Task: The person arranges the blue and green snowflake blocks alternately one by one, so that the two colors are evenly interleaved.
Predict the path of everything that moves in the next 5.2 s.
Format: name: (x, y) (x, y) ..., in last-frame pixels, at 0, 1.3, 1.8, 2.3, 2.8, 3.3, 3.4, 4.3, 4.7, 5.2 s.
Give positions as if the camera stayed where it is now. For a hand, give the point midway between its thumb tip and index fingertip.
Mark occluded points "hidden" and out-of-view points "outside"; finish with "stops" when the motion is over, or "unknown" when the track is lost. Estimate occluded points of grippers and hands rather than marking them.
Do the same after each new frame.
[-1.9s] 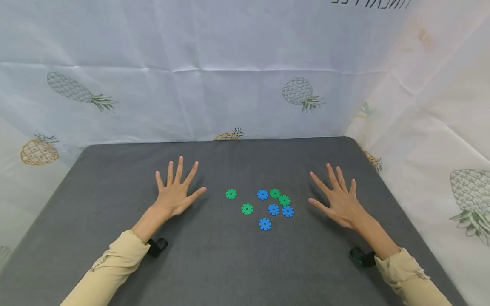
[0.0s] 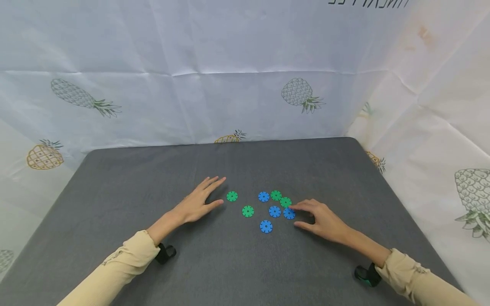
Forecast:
green snowflake block: (232, 196) (232, 196) (232, 196) (232, 196) (233, 197) (230, 193) (229, 193) (217, 180) (212, 183) (211, 185)
left hand: (223, 191) (230, 198) (229, 197) (231, 199) (233, 198) (231, 195) (229, 195) (216, 181) (210, 185) (209, 186)
right hand: (293, 218) (292, 222) (289, 219) (291, 227) stops

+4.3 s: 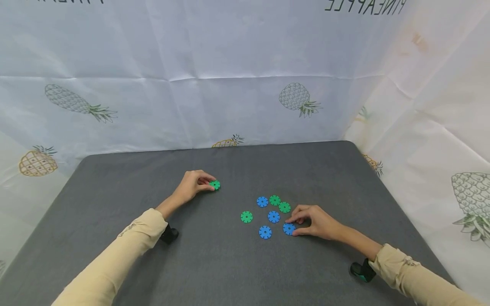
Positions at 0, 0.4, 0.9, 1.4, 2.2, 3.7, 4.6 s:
blue snowflake block: (289, 229) (289, 229) (289, 229) (289, 229) (289, 229) (270, 191) (246, 183)
right hand: (290, 232) (290, 232) (289, 233) (289, 232) (290, 232) (273, 195) (247, 186)

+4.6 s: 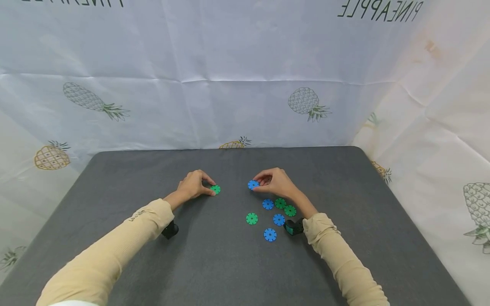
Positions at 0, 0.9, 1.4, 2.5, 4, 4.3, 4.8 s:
blue snowflake block: (253, 184) (230, 188) (229, 188) stops
left hand: (213, 191) (213, 191) (213, 191) (214, 191) (223, 190) stops
right hand: (253, 188) (230, 189) (227, 189) (224, 190) (259, 197) (274, 202) (294, 212)

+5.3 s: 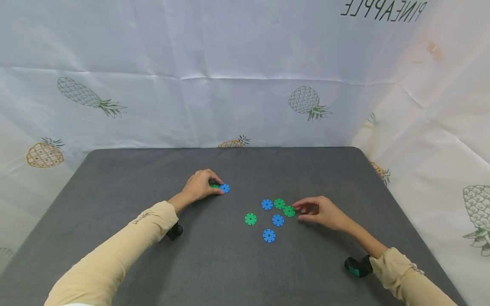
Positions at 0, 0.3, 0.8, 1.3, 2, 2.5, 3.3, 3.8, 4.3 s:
green snowflake block: (289, 211) (289, 211) (289, 211) (290, 212) (294, 222) (295, 222) (295, 219) (296, 218) (295, 207)

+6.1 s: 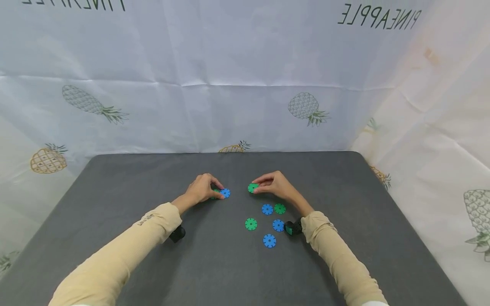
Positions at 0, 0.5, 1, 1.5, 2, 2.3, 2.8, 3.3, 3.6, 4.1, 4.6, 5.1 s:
green snowflake block: (253, 188) (242, 190) (237, 192) stops
left hand: (223, 195) (222, 196) (222, 195) (223, 195) (223, 196) (223, 196) (227, 196) (234, 194) stops
right hand: (254, 189) (241, 190) (235, 192) (236, 194) (235, 194) (236, 194) (235, 194) (249, 185) (264, 187) (279, 198) (282, 217) (282, 230)

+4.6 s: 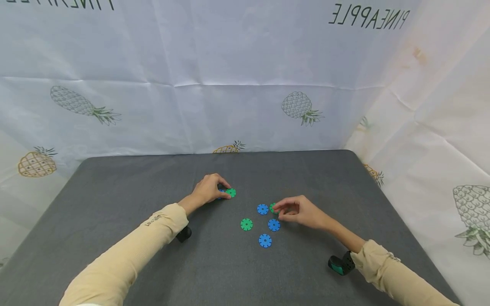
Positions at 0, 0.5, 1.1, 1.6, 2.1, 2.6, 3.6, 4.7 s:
blue snowflake block: (274, 225) (274, 225) (274, 225) (280, 234) (280, 235) (279, 230) (273, 215) (260, 191)
right hand: (277, 217) (278, 229) (275, 227) (278, 230) (280, 236) (281, 234) (277, 218) (262, 193)

